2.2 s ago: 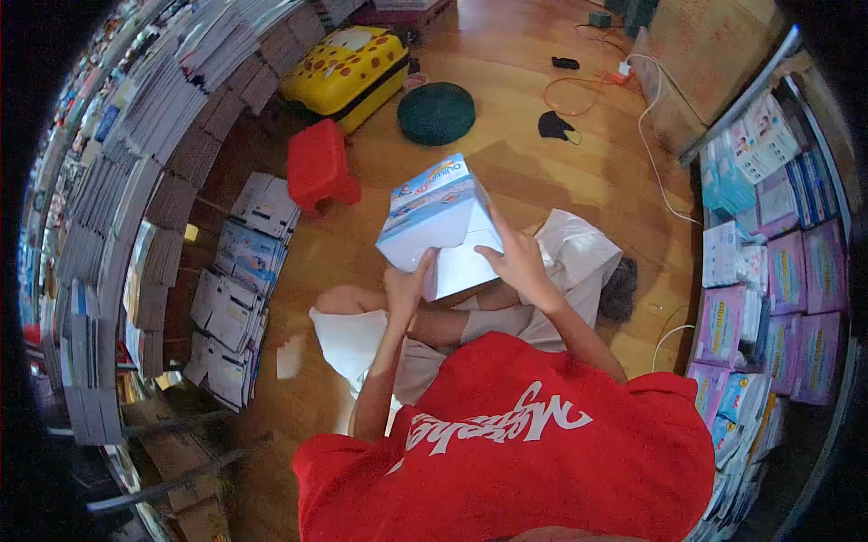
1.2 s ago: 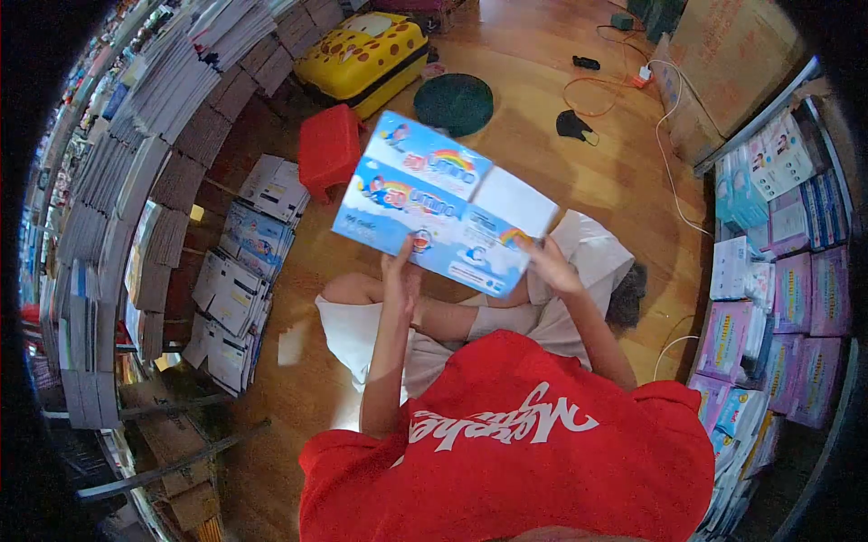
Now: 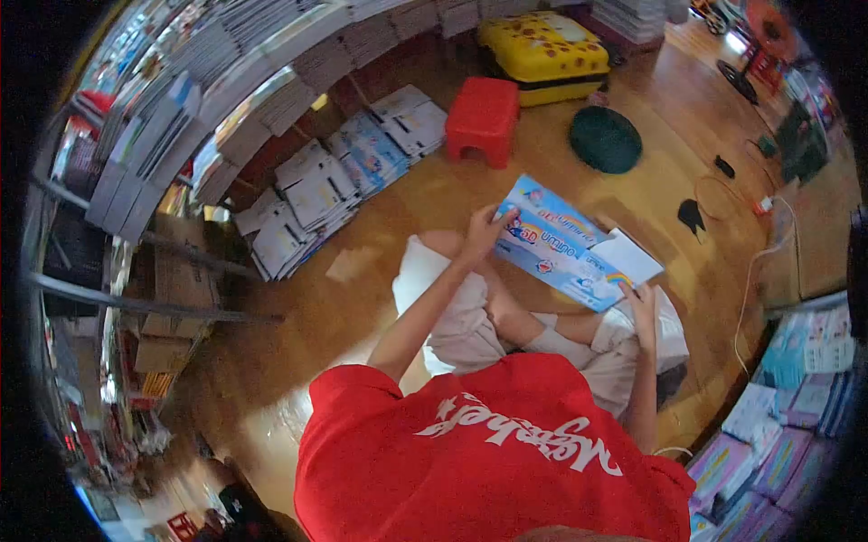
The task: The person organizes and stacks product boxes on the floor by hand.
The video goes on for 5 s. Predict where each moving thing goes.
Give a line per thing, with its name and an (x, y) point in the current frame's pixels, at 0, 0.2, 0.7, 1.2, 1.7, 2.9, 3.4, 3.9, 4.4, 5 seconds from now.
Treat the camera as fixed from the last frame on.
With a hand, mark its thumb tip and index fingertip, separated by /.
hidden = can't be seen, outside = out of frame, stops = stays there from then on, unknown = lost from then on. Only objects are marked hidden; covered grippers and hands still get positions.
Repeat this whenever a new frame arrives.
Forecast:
blue cartoon-printed product box: (572, 247) (545, 222) (417, 133) (361, 145) stops
red plastic stool: (481, 119) (481, 119) (481, 119) (481, 119) (486, 113) (593, 214) (592, 211) (599, 210) stops
bundle of flattened white boxes: (274, 233) (274, 233) (274, 233) (274, 233) (274, 233) (274, 233) (234, 258) (353, 187) (513, 206) (514, 212)
small stack of flattened white boxes: (316, 184) (316, 184) (316, 184) (316, 184) (316, 184) (316, 184) (316, 184) (316, 184) (314, 184) (291, 199)
left hand: (512, 220)/(510, 217) (455, 187)/(449, 179) (411, 214)/(405, 208) (412, 214)/(409, 208) (414, 213)/(414, 208) (272, 252)/(276, 261) (211, 282)/(202, 296) (291, 244)/(285, 240) (304, 213)/(303, 221) (283, 229)/(285, 233)
right hand: (621, 286)/(623, 278) (610, 267)/(608, 259) (449, 146)/(454, 148) (383, 155)/(391, 155) (431, 142)/(425, 117) (562, 252)/(560, 228) (560, 247)/(558, 225) (421, 201)/(411, 199) (537, 209)/(535, 207) (541, 214)/(538, 214)

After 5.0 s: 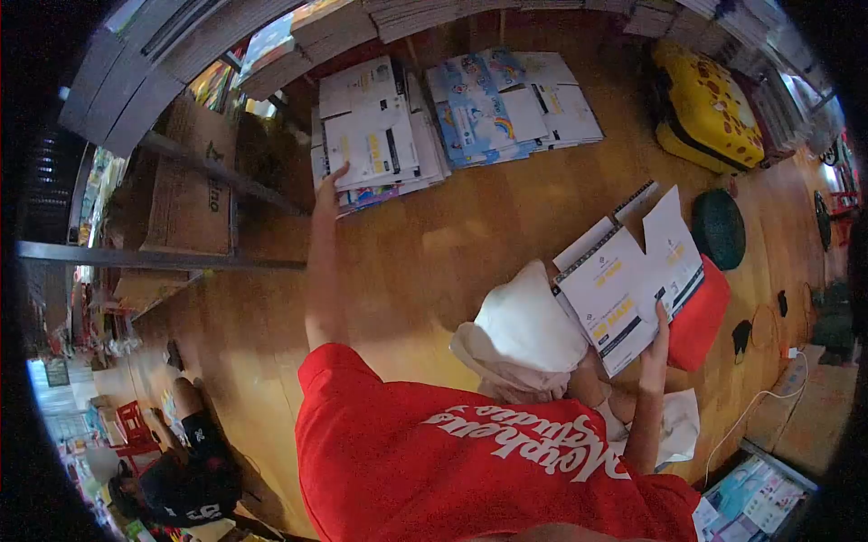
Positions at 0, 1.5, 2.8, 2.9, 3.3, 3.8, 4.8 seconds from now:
bundle of flattened white boxes: (631, 278) (613, 200) (642, 283) (652, 294) (657, 292) (643, 276) (620, 293)
small stack of flattened white boxes: (368, 125) (342, 146) stops
left hand: (348, 165)/(347, 166) (512, 234)/(513, 221) (616, 290)/(619, 217) (624, 296)/(634, 227) (648, 298)/(650, 269) (629, 273)/(627, 245) (617, 316)/(617, 301)
right hand: (659, 304)/(650, 293) (661, 222)/(653, 206) (645, 322)/(670, 298) (654, 331)/(691, 302) (655, 318)/(676, 309) (644, 337)/(689, 298) (613, 342)/(619, 323)

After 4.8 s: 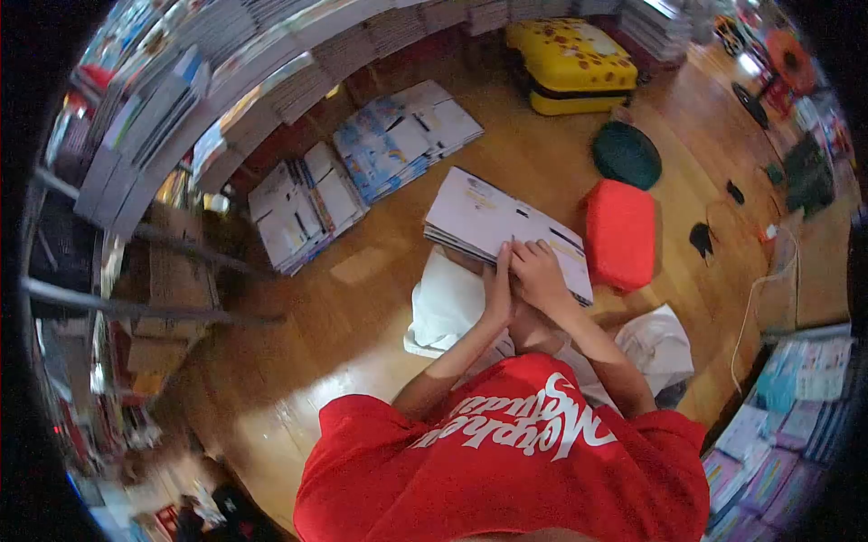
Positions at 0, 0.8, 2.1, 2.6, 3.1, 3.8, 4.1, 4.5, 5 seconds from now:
red plastic stool: (620, 234) (620, 234) (620, 234) (620, 234) (620, 234) (620, 237) (675, 261) (733, 337) (727, 353)
bundle of flattened white boxes: (507, 233) (379, 193) (329, 173) stops
left hand: (501, 247)/(509, 241) (335, 200)/(348, 197) (314, 214)/(296, 204) (321, 214)/(310, 200) (318, 211)/(307, 199) (443, 300)/(428, 282) (444, 303)/(431, 286) (447, 297)/(436, 278) (435, 334)/(421, 318)
right hand: (516, 273)/(507, 252) (432, 205)/(433, 200) (386, 166)/(397, 159) (373, 177)/(376, 164) (515, 236)/(516, 213) (636, 274)/(630, 266) (689, 295)/(678, 284) (733, 362)/(726, 348) (714, 368)/(704, 361)

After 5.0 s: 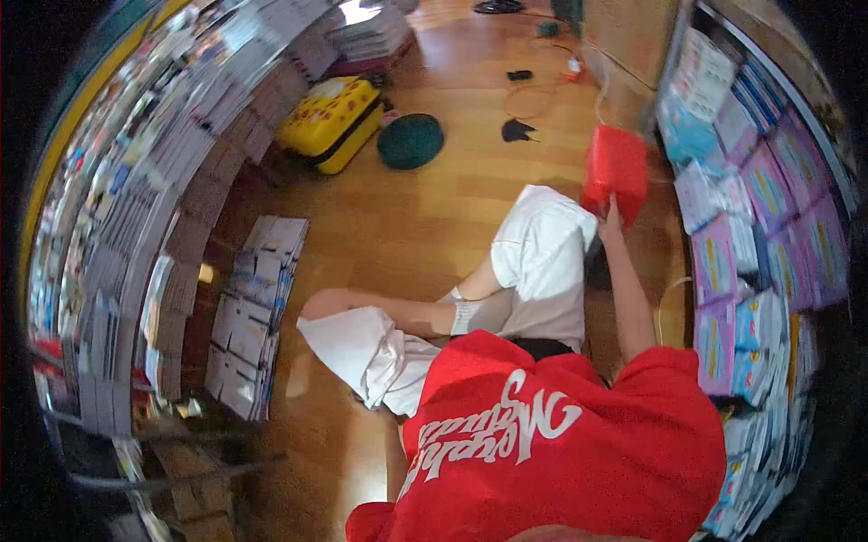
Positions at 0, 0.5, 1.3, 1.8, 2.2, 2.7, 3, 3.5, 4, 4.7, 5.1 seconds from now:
red plastic stool: (616, 172) (598, 155) stops
round dark green cushion: (410, 141) (410, 141) (410, 141) (410, 141) (410, 141) (408, 140) (433, 145) (460, 146) (459, 144) (443, 140) (443, 140)
left hand: (369, 378)/(350, 375) (369, 385)/(351, 383) (334, 340)/(319, 338) (320, 325)/(307, 323) (296, 306)/(285, 305) (273, 224)/(267, 219) (295, 177)/(292, 178) (306, 165)/(311, 173) (313, 164)/(322, 169) (306, 205)/(314, 205) (309, 200)/(319, 199)
right hand: (611, 192)/(604, 198) (522, 265)/(524, 254) (481, 184)/(486, 177) (565, 213)/(571, 211) (497, 121)/(497, 118) (397, 165)/(398, 154) (424, 165)/(427, 166) (434, 168)/(443, 165) (433, 168)/(443, 161) (339, 184)/(333, 175) (346, 183)/(342, 181)

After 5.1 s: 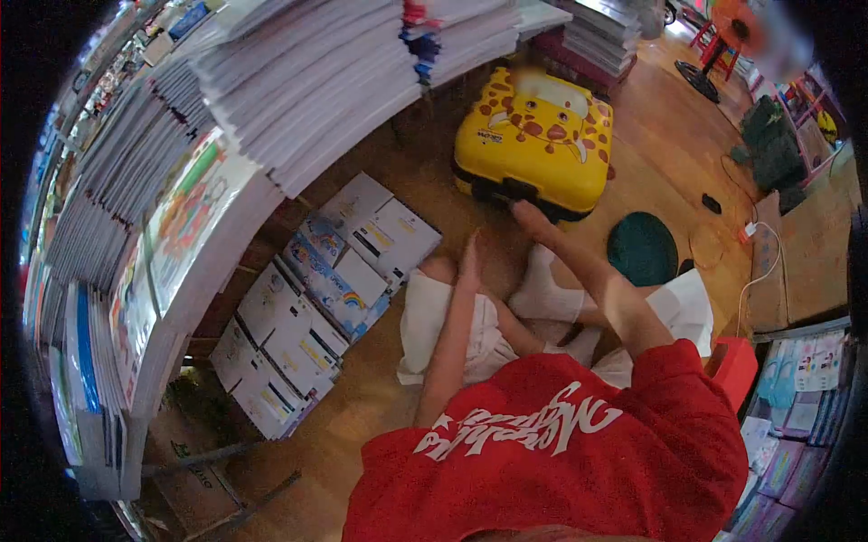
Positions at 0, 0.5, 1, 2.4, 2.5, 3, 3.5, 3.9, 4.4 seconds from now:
yellow giraffe-print suitcase: (534, 144) (553, 116) (534, 135) (449, 148) (450, 151) (457, 147) (487, 137) (485, 139) (498, 151)
left hand: (474, 230)/(480, 227) (467, 228)/(480, 225) (470, 229)/(473, 222) (460, 220)/(444, 216) (447, 222)/(431, 219) (455, 216)/(440, 209) (483, 225)/(450, 209) (492, 230)/(443, 216) (506, 239)/(459, 222)
right hand: (516, 219)/(511, 212) (542, 150)/(551, 136) (520, 90)/(540, 78) (441, 154)/(485, 96) (439, 154)/(485, 96) (443, 162)/(475, 102) (469, 165)/(500, 100) (676, 247)/(696, 222) (674, 307)/(678, 293)

